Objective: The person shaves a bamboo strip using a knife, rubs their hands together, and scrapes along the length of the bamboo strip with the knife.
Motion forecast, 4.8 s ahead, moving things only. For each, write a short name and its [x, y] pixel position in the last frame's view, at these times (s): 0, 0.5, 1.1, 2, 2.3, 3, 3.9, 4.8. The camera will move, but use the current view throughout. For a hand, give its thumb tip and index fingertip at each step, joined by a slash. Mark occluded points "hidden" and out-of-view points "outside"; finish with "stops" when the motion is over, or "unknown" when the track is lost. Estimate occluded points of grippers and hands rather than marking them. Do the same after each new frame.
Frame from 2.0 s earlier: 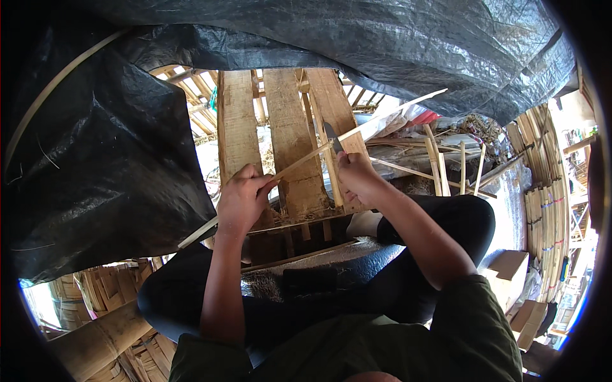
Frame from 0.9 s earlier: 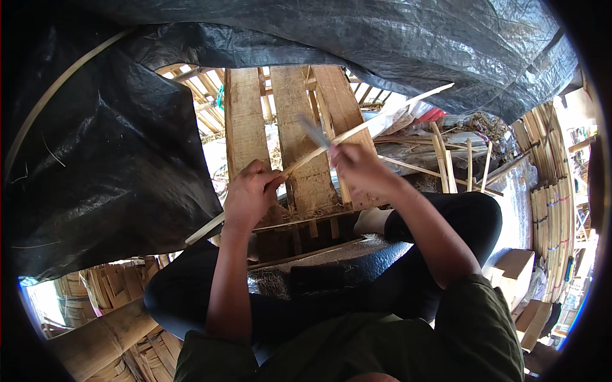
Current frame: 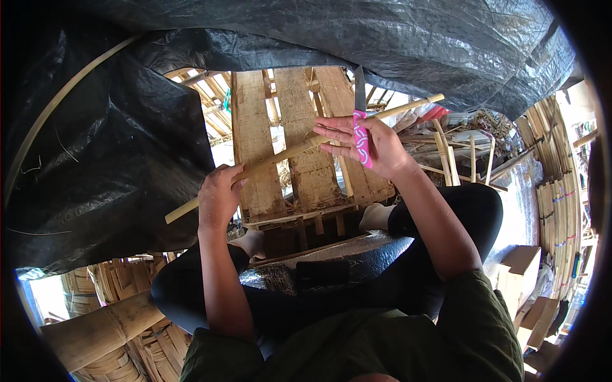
long bamboo strip: [308, 145] [298, 150] [284, 169] stops
knife with pink patterned handle: [361, 115] [316, 119] [307, 137] stops
left hand: [241, 180]/[241, 167] [254, 187]/[243, 159] [248, 167]/[230, 138] [178, 186]/[186, 129] [207, 156]/[192, 114] [197, 205]/[196, 150] [240, 149]/[249, 121] [225, 148]/[238, 123]
right hand: [354, 115]/[326, 119] [335, 117]/[323, 102] [308, 105]/[309, 85] [181, 211]/[172, 95] [303, 164]/[194, 81] [182, 189]/[199, 103] [249, 118]/[264, 101] [224, 152]/[245, 114]

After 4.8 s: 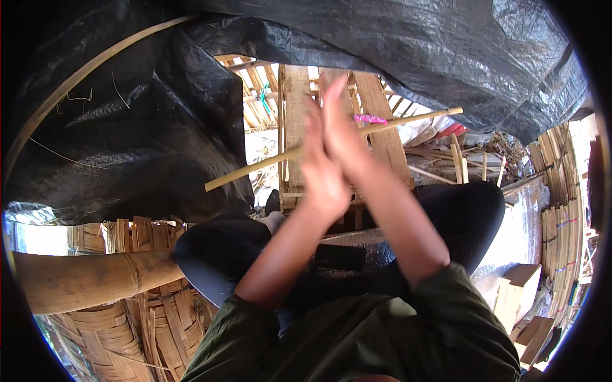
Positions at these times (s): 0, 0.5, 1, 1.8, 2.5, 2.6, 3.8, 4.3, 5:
long bamboo strip: [361, 132] [361, 132] [361, 132] [332, 142] [317, 128] [320, 127] [326, 132] [338, 145] [336, 144]
knife with pink patterned handle: [358, 118] [358, 118] [358, 118] [354, 114] [375, 176] [394, 139] [400, 134] [402, 127] [383, 122]
left hand: [290, 115]/[294, 102] [234, 126]/[272, 80] [308, 146]/[305, 80] [294, 164]/[288, 147] [259, 151]/[256, 150] [263, 152]/[259, 152] [271, 159]/[271, 156] [293, 163]/[291, 158] [300, 161]/[299, 154]
right hand: [301, 110]/[306, 94] [314, 79]/[304, 67] [339, 76]/[300, 70] [363, 110]/[362, 104] [385, 170]/[384, 167] [394, 146]/[396, 143] [398, 131]/[407, 135] [402, 125]/[407, 135] [382, 124]/[384, 121]

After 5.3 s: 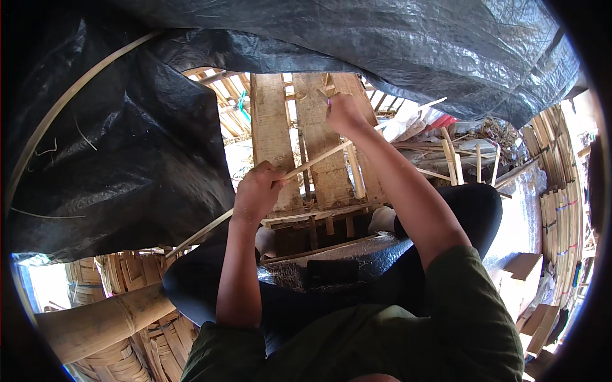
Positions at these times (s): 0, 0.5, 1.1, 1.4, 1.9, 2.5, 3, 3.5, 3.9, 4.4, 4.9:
knife with pink patterned handle: [330, 103] [362, 126] [392, 126] [380, 130] [374, 133] [390, 129] [374, 135] [385, 135] [383, 132] [352, 143] [329, 149]
left hand: [284, 182]/[283, 173] [290, 178]/[289, 169] [294, 171]/[288, 164] [295, 171]/[289, 164] [297, 168]/[291, 164] [301, 167]/[294, 164] [301, 166]/[294, 165] [301, 165]/[294, 163] [301, 165]/[294, 165] [300, 165]/[294, 165] [301, 165]/[296, 161]
right hand: [326, 106]/[327, 106] [372, 128]/[371, 128] [386, 125]/[390, 139] [387, 125]/[390, 140] [378, 130]/[384, 144] [377, 129]/[386, 146] [370, 137]/[379, 151] [370, 150]/[370, 160] [362, 141]/[360, 155] [349, 145]/[353, 157] [338, 146]/[339, 155]

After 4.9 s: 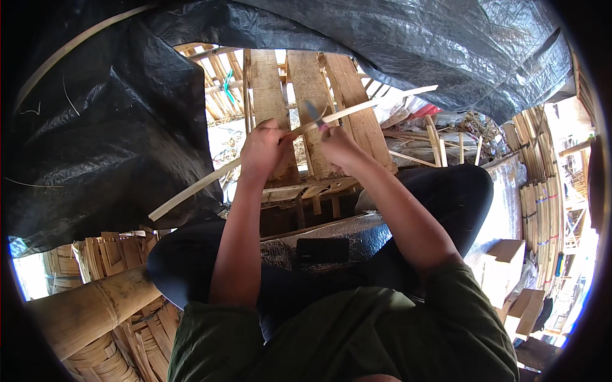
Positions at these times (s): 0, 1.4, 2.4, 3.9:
knife with pink patterned handle: [321, 124] [305, 99] [383, 91] [370, 127]
left hand: [294, 138]/[289, 134] [293, 138]/[288, 134] [294, 139]/[287, 135] [256, 151]/[259, 145]
right hand: [331, 121]/[332, 131] [298, 114]/[307, 119] [385, 94]/[383, 103] [377, 134]/[377, 131]

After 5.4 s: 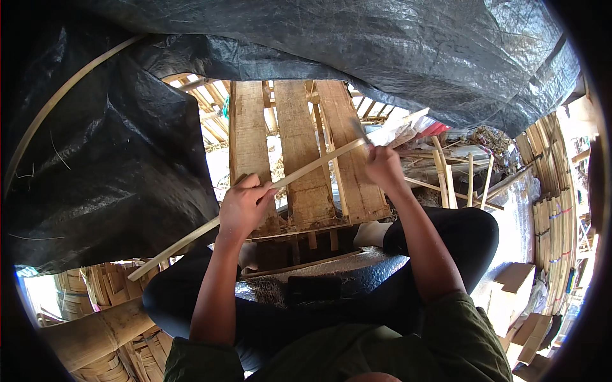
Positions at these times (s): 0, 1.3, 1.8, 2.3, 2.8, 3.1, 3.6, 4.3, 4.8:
knife with pink patterned handle: [370, 145] [379, 142] [380, 141] [383, 135] [380, 132] [383, 134] [370, 132] [386, 138] [396, 139]
right hand: [372, 142]/[375, 154] [377, 140]/[383, 157] [381, 137]/[385, 152] [384, 129]/[389, 145] [375, 131]/[381, 143] [384, 127]/[389, 143] [378, 126]/[385, 139] [385, 137]/[393, 145] [392, 138]/[400, 147]

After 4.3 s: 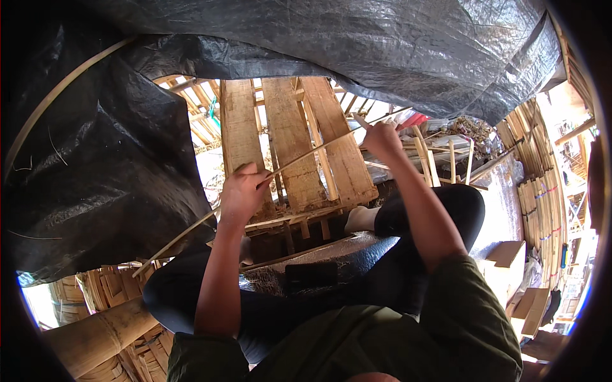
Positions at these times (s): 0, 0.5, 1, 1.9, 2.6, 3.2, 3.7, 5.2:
knife with pink patterned handle: [369, 128] [378, 129] [380, 117] [367, 117] [376, 119] [372, 129] [388, 118] [363, 131]
right hand: [368, 127]/[376, 134] [375, 128]/[382, 136] [372, 115]/[375, 127] [364, 114]/[368, 124] [368, 117]/[376, 129] [368, 125]/[371, 136] [364, 131]/[369, 141] [348, 141]/[354, 149]

